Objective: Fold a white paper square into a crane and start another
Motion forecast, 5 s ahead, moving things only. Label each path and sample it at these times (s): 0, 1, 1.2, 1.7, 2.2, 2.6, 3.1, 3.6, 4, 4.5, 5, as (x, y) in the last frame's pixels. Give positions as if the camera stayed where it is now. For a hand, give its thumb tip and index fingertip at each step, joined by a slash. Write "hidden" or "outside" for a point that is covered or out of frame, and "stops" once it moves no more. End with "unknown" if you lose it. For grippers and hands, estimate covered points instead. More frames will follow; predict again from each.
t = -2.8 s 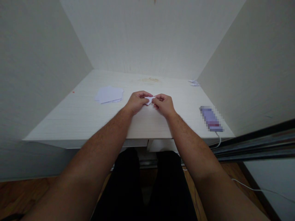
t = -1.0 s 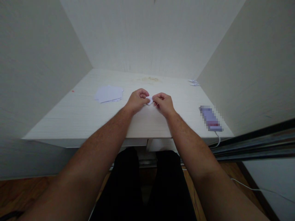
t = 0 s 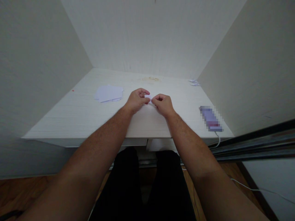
folded white origami paper: (150, 99) (152, 104) (152, 105) (152, 104) (151, 103) (150, 101) (149, 99) stops
left hand: (151, 101)/(148, 95) (151, 105)/(151, 98) (151, 106)/(152, 99) (152, 104)/(152, 99) (152, 102)/(150, 102) (151, 100)/(149, 100) stops

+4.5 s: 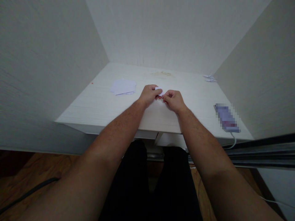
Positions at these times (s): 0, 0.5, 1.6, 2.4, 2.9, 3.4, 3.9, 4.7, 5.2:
folded white origami paper: (160, 93) (160, 94) (163, 92) (160, 85) (161, 84) (162, 84) (161, 84) (161, 81) (162, 82)
left hand: (162, 92)/(160, 94) (162, 91)/(161, 93) (164, 93)/(161, 93) (161, 83)/(159, 83) (161, 83)/(162, 80) (160, 82)/(160, 80) (162, 79)/(159, 82) stops
right hand: (162, 97)/(164, 99) (162, 97)/(164, 100) (163, 91)/(165, 92) (162, 85)/(163, 83) (163, 84)/(164, 82) (164, 81)/(165, 81) stops

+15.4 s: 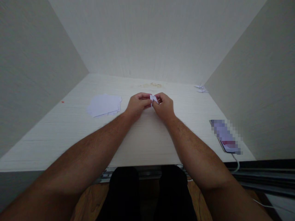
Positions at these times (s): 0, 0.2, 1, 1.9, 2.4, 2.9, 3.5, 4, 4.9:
left hand: (154, 101)/(151, 97) (154, 101)/(152, 97) (153, 100)/(152, 97) (150, 102)/(153, 97) (150, 102)/(152, 99) (151, 101)/(152, 100) (152, 101)/(152, 98) (154, 103)/(153, 98) (148, 98)/(150, 97)

